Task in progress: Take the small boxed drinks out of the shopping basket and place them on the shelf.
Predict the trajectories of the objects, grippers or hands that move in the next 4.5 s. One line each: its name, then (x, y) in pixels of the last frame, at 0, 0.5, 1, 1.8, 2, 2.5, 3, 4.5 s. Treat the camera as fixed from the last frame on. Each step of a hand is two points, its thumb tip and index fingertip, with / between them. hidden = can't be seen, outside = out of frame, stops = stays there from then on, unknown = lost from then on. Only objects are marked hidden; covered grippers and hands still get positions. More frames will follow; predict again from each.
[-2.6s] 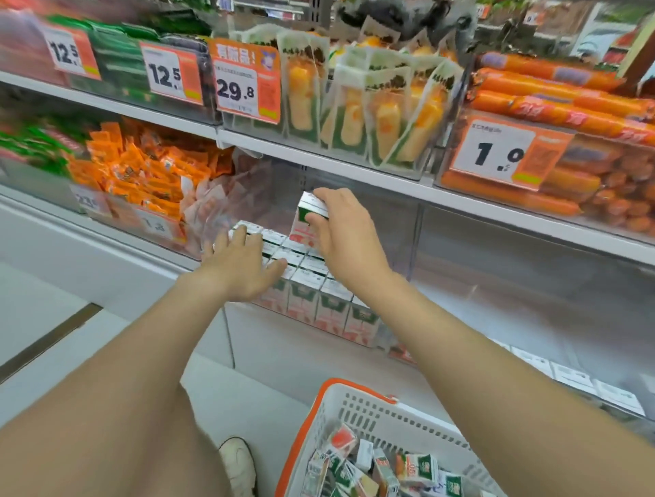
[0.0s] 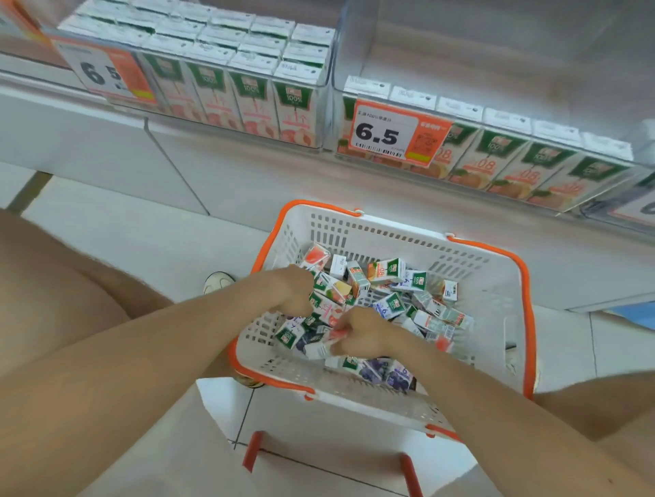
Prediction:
pink peach juice carton: (325, 344) (370, 224) (400, 229) outside outside outside outside outside
purple grape juice carton: hidden (328, 235) (357, 203) outside outside outside outside outside
right hand: (330, 350)/(337, 337) (358, 256)/(383, 230) (373, 219)/(388, 168) outside outside outside outside outside

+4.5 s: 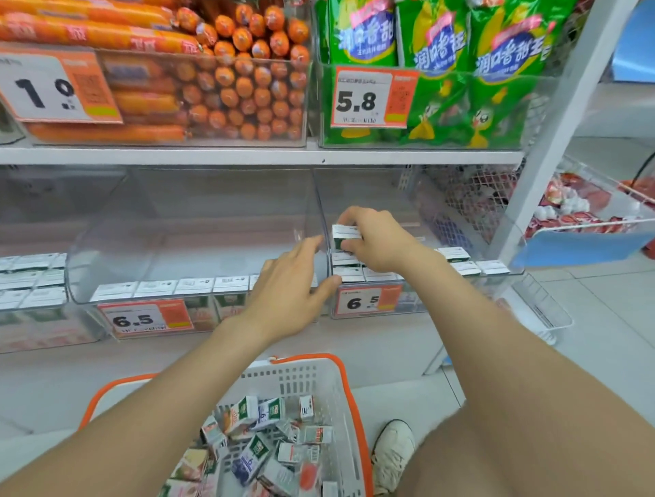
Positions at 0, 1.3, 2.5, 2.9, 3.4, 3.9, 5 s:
pink peach juice carton: hidden hidden (224, 408) (191, 322) (162, 287) (64, 275) outside
purple grape juice carton: outside outside (176, 454) (113, 384) (75, 353) outside outside
left hand: (339, 274)/(321, 236) outside (189, 433)/(191, 427) (125, 390)/(147, 357) (90, 315)/(104, 326) outside outside
right hand: (346, 242)/(342, 228) (289, 477)/(286, 489) (204, 450)/(228, 374) (204, 297)/(182, 305) (137, 283)/(152, 274) (77, 263)/(55, 268) outside

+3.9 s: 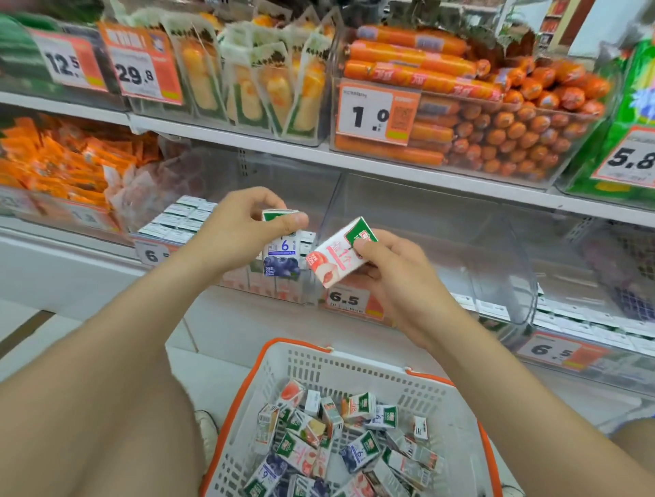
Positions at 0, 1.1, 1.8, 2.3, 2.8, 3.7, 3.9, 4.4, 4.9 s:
pink peach juice carton: (341, 252) (243, 212) (236, 212) stops
purple grape juice carton: (280, 244) (197, 201) (345, 248) (524, 262) (555, 282) (553, 288) stops
pink peach juice carton: (387, 480) (387, 480) (387, 480) (387, 480) (387, 480) (387, 480) (387, 480) (390, 479) (367, 462)
left hand: (306, 213)/(288, 221) (182, 201)/(192, 179) (346, 224)/(344, 216) (484, 248)/(491, 246) (545, 317)/(548, 279) (395, 429)/(398, 428) (364, 464)/(366, 468) (363, 474)/(391, 449) (375, 472)/(372, 451)
right hand: (357, 247)/(342, 246) (238, 211)/(244, 219) (364, 246)/(364, 215) (542, 255)/(539, 228) (583, 292)/(558, 265) (442, 437)/(452, 451) (432, 468)/(437, 480) outside outside

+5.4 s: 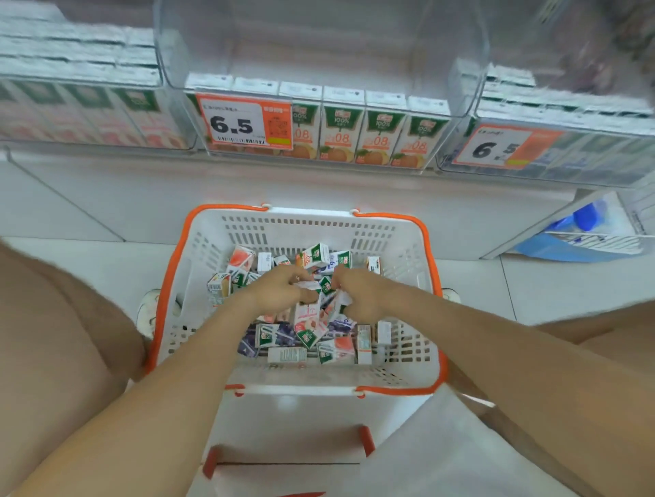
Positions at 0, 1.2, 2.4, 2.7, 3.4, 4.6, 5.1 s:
pink peach juice carton: (308, 307) (605, 45) (510, 50) (361, 32) outside (67, 12) (67, 12)
purple grape juice carton: (337, 310) outside hidden hidden hidden hidden hidden
left hand: (319, 292)/(317, 279) (638, 29)/outside (511, 16)/outside outside (61, 41)/(39, 27) (200, 263)/(209, 258) (203, 296)/(226, 287)
right hand: (350, 309)/(338, 284) outside (562, 11)/(537, 12) outside outside (275, 246)/(272, 256) (278, 317)/(274, 315)

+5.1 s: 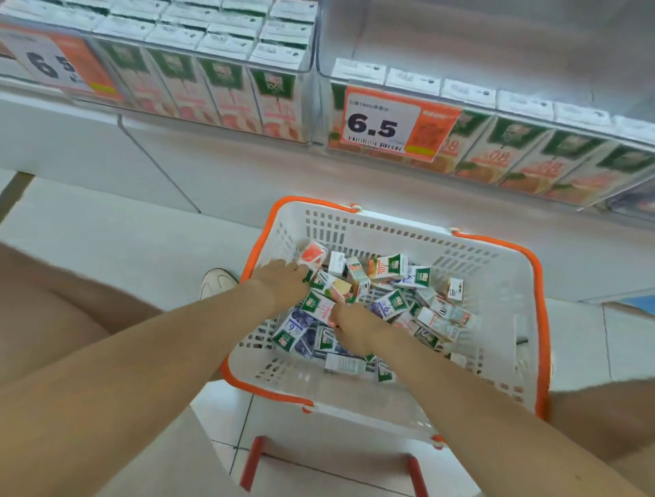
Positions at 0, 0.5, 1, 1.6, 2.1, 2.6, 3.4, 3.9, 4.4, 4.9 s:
pink peach juice carton: (320, 306) (320, 306) (331, 321) (333, 317) (344, 288) (448, 198) outside outside (598, 51) outside
purple grape juice carton: (389, 305) (389, 305) (389, 305) (381, 303) (406, 262) (524, 200) outside outside outside hidden
left hand: (275, 292)/(297, 286) (286, 310)/(327, 295) (299, 309)/(342, 304) (304, 312)/(344, 295) (362, 280)/(372, 269) (467, 187)/(479, 158) outside outside (624, 14)/outside (233, 2)/outside
right hand: (344, 328)/(340, 324) (339, 358)/(335, 334) (343, 361)/(339, 331) (365, 300)/(376, 295) (402, 239)/(418, 249) (531, 162)/(559, 184) outside outside outside outside

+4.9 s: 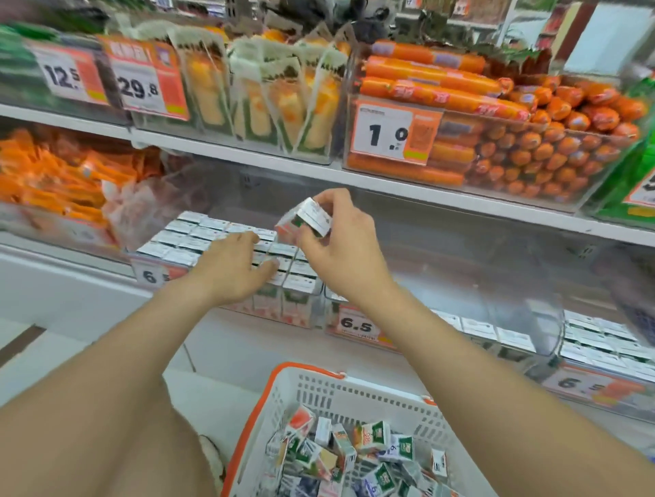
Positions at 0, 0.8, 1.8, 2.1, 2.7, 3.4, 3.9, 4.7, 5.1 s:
pink peach juice carton: (304, 223) (282, 239) hidden hidden hidden (290, 244) stops
purple grape juice carton: outside outside outside outside (299, 496) (343, 419) (367, 286) (337, 255) (394, 268)
orange juice carton: (344, 445) (344, 445) (344, 445) (338, 437) (351, 455) (383, 414) (406, 308) (350, 280) hidden
left hand: (278, 259)/(254, 242) (284, 274)/(275, 263) (274, 483)/(285, 488) outside outside/(291, 485) (352, 411)/(340, 404) (373, 288)/(360, 266) (338, 242)/(329, 234) (389, 254)/(378, 244)
right hand: (301, 228)/(315, 209) (295, 249)/(290, 243) (355, 460)/(347, 445) (350, 470)/(335, 447) (361, 466)/(366, 443) (368, 413)/(368, 398) (397, 306)/(414, 287) (350, 278)/(344, 280) (407, 250)/(392, 244)

